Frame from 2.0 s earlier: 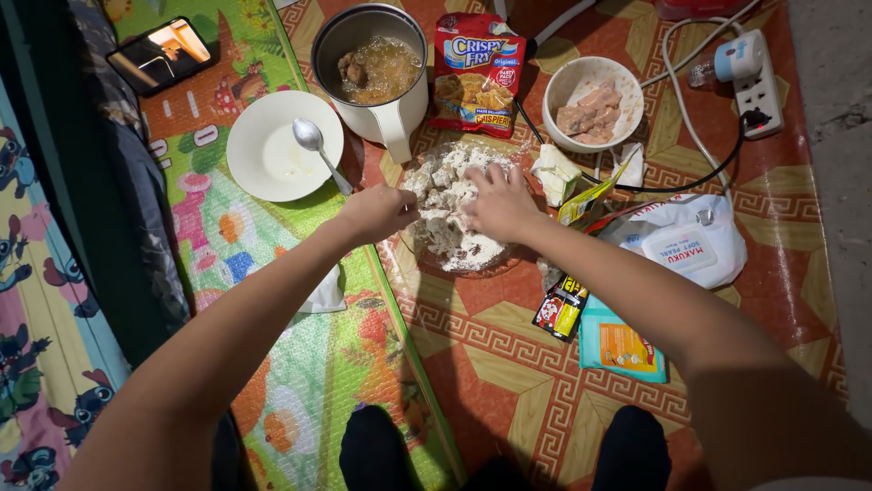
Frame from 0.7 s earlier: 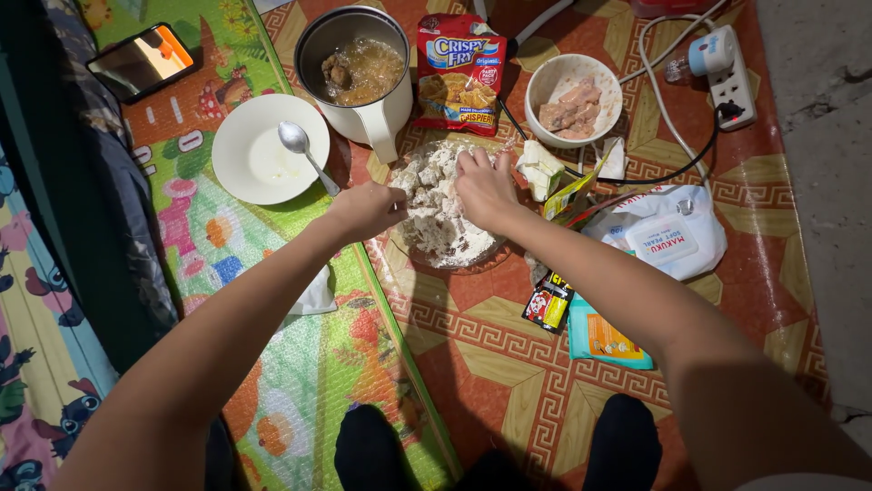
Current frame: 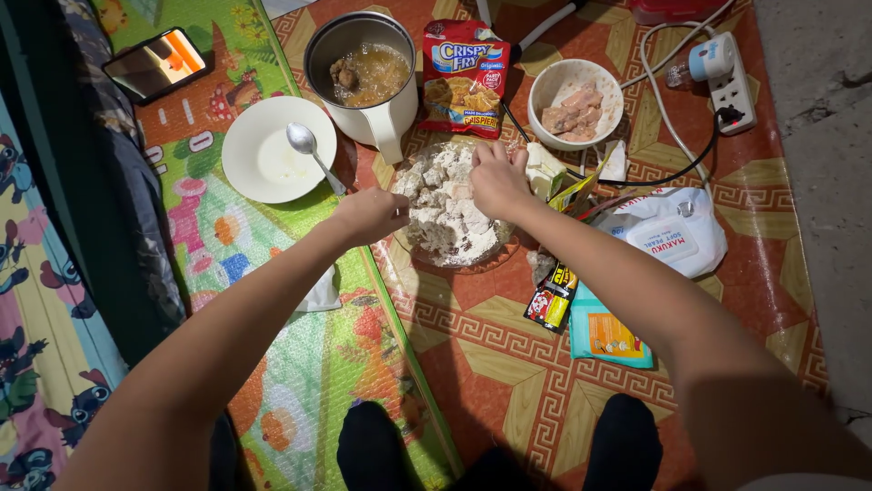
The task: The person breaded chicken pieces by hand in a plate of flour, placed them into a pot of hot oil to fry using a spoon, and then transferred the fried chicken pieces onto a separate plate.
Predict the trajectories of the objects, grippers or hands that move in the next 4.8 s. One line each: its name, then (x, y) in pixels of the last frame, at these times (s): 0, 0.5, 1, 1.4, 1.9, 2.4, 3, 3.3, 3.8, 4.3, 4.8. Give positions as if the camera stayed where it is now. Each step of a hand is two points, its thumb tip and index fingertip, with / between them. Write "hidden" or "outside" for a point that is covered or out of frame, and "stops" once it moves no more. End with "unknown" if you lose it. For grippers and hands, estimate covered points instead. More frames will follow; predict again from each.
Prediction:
flour-coated raw chicken piece: (461, 192) (461, 197) (456, 202) (461, 201) hidden hidden hidden (463, 203) (450, 198) (462, 203) (451, 212)
right hand: (485, 192)/(483, 194) (465, 211)/(462, 203) (464, 192)/(467, 201) (466, 222)/(472, 204) (467, 230)/(475, 215) (451, 214)/(456, 196) (482, 204)/(480, 202) (472, 208)/(474, 202) (455, 222)/(458, 193) (483, 203)/(496, 193) (468, 187)/(469, 180)

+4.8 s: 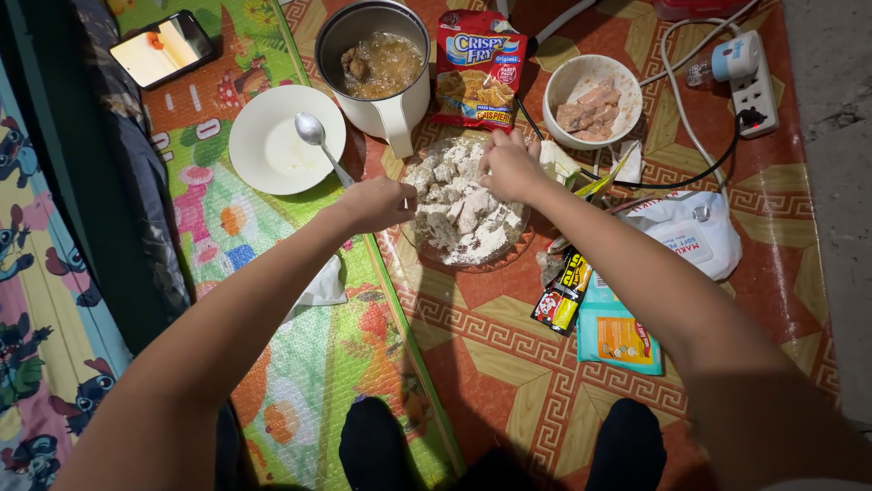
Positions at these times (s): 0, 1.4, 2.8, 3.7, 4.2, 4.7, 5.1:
metal spoon: (323, 146) (323, 146) (387, 51) (410, 40) (421, 35) (416, 37) (411, 39)
left hand: (410, 218)/(407, 210) (355, 205)/(336, 193) (401, 127)/(405, 138) (348, 160)/(347, 159) (340, 144)/(340, 141) (333, 150)/(337, 147) (332, 154)/(337, 150)
right hand: (481, 187)/(482, 180) (477, 200)/(483, 205) (385, 98)/(384, 91) (450, 47)/(452, 45) (439, 24)/(436, 14) (418, 26)/(417, 21) (433, 50)/(433, 45)

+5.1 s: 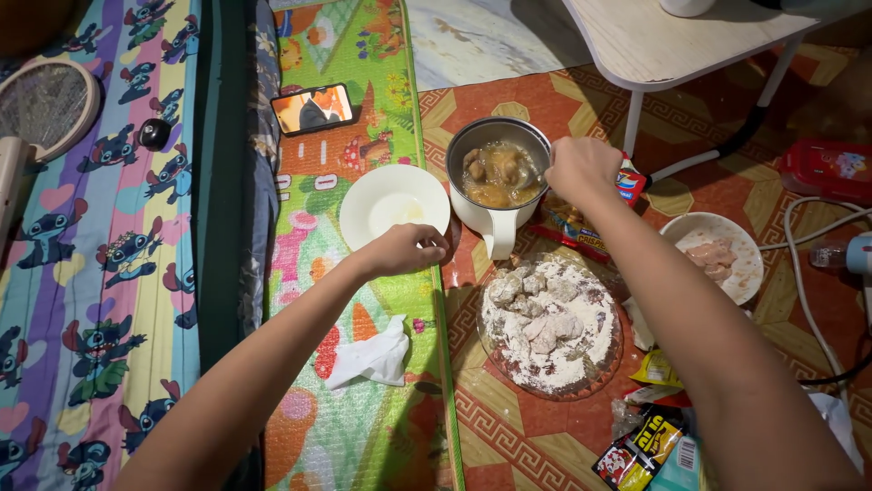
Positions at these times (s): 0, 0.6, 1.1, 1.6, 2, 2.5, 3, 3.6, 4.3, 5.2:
metal spoon: (536, 163) (529, 162) (525, 174) (525, 172) (508, 173) hidden hidden (541, 159) (542, 138) (538, 151)
browned fried chicken piece: (503, 165) (496, 154) (486, 153) stops
left hand: (440, 254)/(443, 248) (441, 255)/(443, 250) (442, 258)/(446, 254) (445, 257)/(449, 254) (446, 257)/(450, 253) (473, 255)/(471, 243) (525, 237)/(500, 238) (505, 238)/(482, 240) (506, 238)/(481, 231) (509, 239)/(481, 229)
right hand: (556, 179)/(557, 174) (566, 167)/(563, 167) (542, 183)/(540, 184) (546, 177)/(549, 174) (532, 174)/(533, 166) (579, 145)/(581, 143) (556, 161)/(554, 165) (561, 162)/(573, 156) (570, 133)/(570, 131) (569, 141)/(568, 145)

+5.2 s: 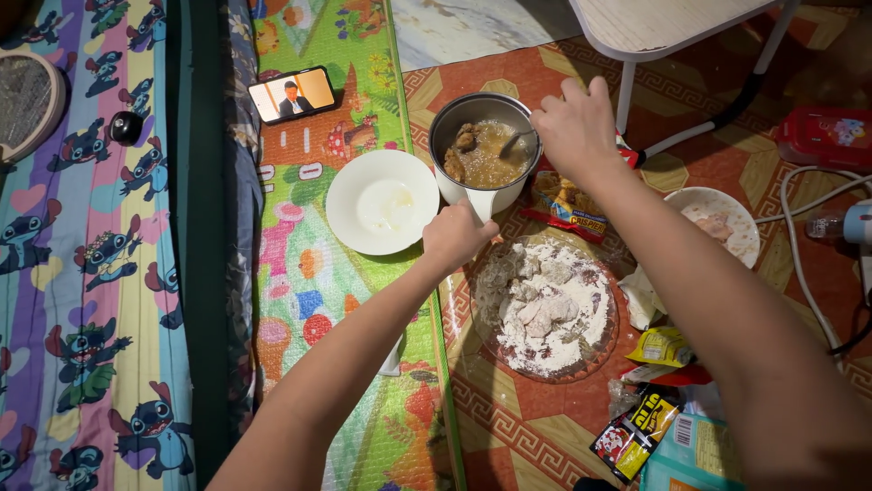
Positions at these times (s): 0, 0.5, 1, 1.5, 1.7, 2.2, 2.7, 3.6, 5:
metal spoon: (520, 135) (517, 139) (521, 135) (526, 123) (523, 120) hidden hidden (507, 147) hidden
golden fried chicken piece: (454, 164) (454, 164) (454, 164) (454, 164) (454, 164) (454, 164) (454, 164) (454, 164) (458, 141)
right hand: (551, 124)/(551, 128) (546, 134)/(542, 136) (548, 124)/(546, 124) (568, 117)/(562, 113) (556, 124)/(555, 112) (533, 134)/(534, 127) (526, 132)/(524, 128) (535, 139)/(530, 134) (533, 122)/(531, 114)

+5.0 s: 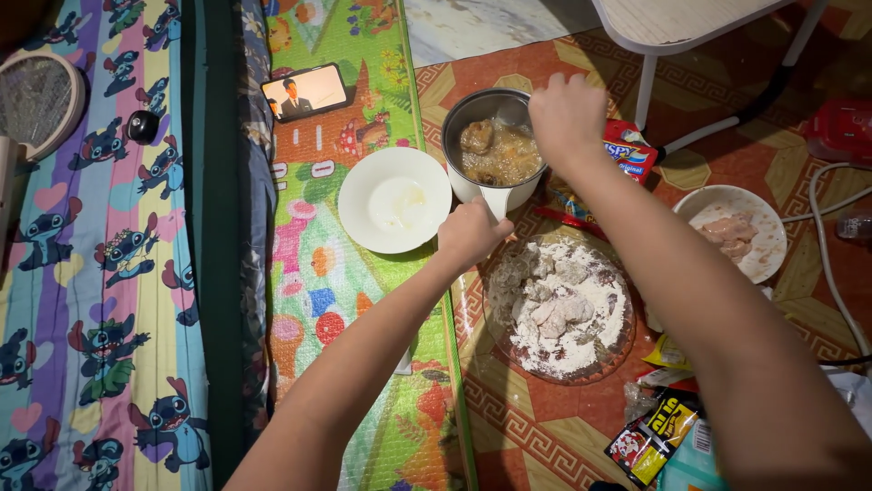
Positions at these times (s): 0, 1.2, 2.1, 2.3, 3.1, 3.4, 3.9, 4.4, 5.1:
metal spoon: hidden (526, 148) (520, 165) (520, 165) (503, 169) (491, 168) (486, 164) hidden hidden
golden fried chicken piece: (477, 138) (477, 150) (475, 161) stops
right hand: (553, 118)/(551, 110) (550, 129)/(550, 130) (551, 160)/(546, 158) (552, 157)/(549, 154) (530, 176)/(525, 169) (514, 191)/(509, 178) (507, 212)/(496, 181) (506, 211)/(494, 178) (496, 195)/(494, 182)

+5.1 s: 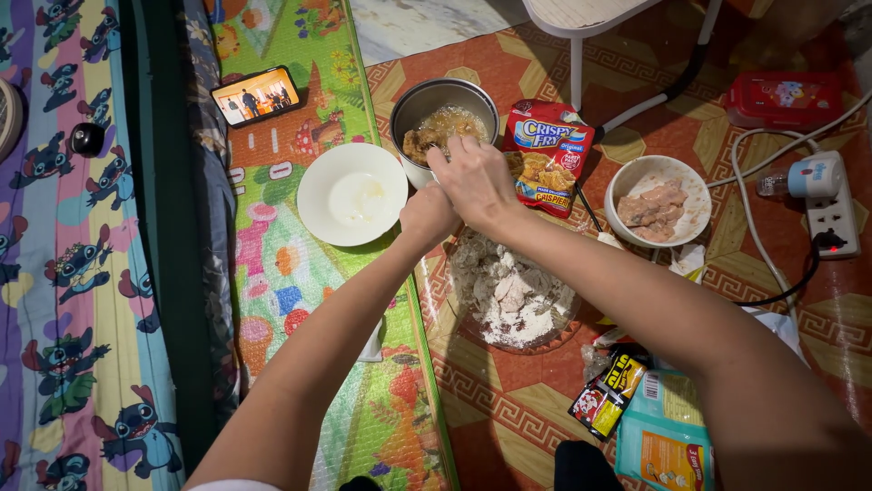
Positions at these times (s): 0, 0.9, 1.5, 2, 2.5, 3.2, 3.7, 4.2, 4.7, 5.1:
metal spoon: hidden hidden (441, 147) (472, 137) (398, 188) (426, 148) (446, 119) (439, 132) (458, 150) (461, 156)
golden fried chicken piece: (416, 145) (414, 145) (416, 143) (432, 126) (368, 175) (380, 211) stops
left hand: (461, 204)/(440, 199) (461, 200)/(446, 201) (461, 206)/(438, 207) (449, 208)/(420, 215) (311, 216)/(302, 215) (332, 223)/(325, 221) (391, 204)/(384, 211) (469, 213)/(441, 206) (464, 206)/(439, 206) (471, 211)/(440, 205)
right hand: (448, 175)/(444, 162) (438, 179)/(442, 163) (470, 148)/(461, 140) (504, 135)/(501, 130) (434, 184)/(427, 177) (408, 204)/(410, 195) (477, 115)/(477, 102) (465, 137)/(463, 131) (477, 148)/(480, 141) (486, 162)/(488, 159)

